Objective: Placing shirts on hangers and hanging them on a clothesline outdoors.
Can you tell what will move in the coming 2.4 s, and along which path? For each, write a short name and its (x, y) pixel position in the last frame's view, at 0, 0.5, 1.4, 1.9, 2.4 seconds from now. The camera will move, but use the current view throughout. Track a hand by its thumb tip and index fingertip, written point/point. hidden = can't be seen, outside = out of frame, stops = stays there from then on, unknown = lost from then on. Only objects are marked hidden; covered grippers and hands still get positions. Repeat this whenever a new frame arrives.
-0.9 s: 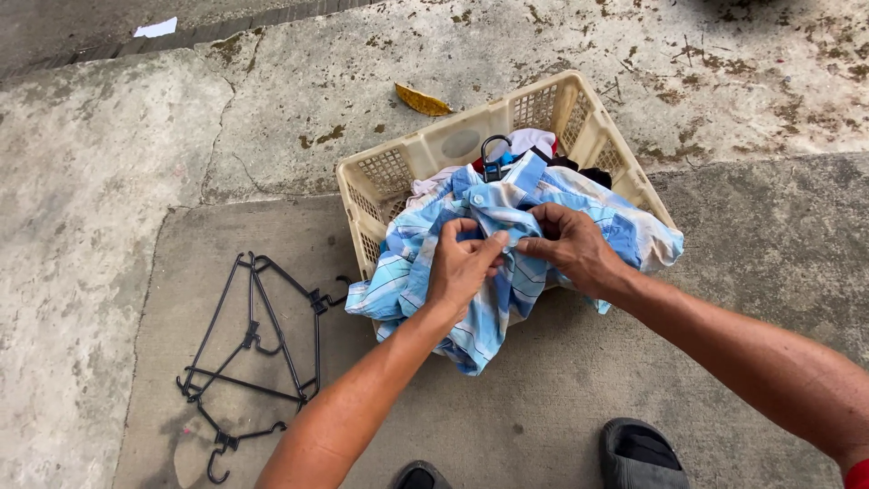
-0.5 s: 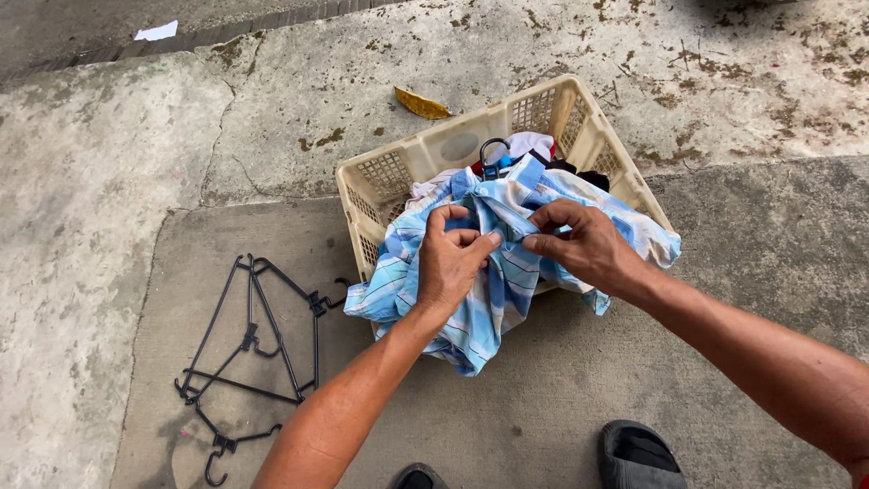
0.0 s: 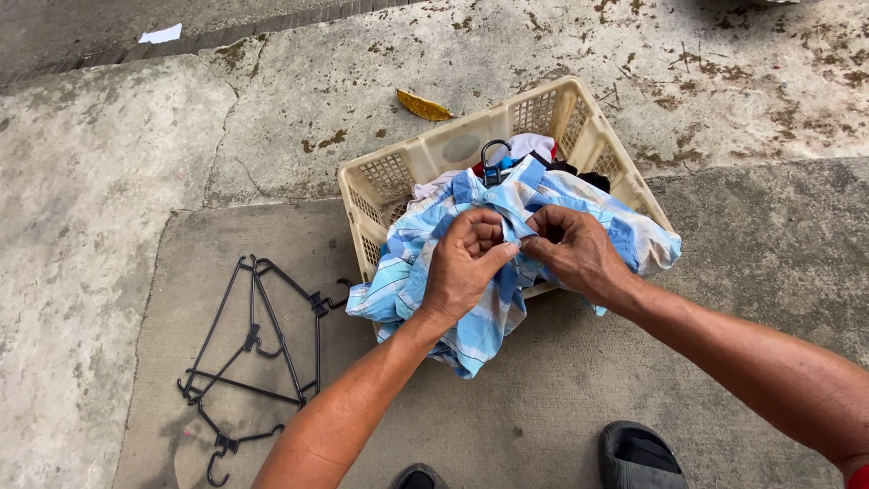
left hand: (517, 247)/(501, 221) (506, 242)/(505, 229) (507, 246)/(507, 234) (506, 250)/(503, 242) (507, 258)/(510, 247)
right hand: (517, 245)/(525, 242) (526, 237)/(525, 235) (523, 238)/(523, 241) (531, 246)/(519, 247) (520, 263)/(519, 256)

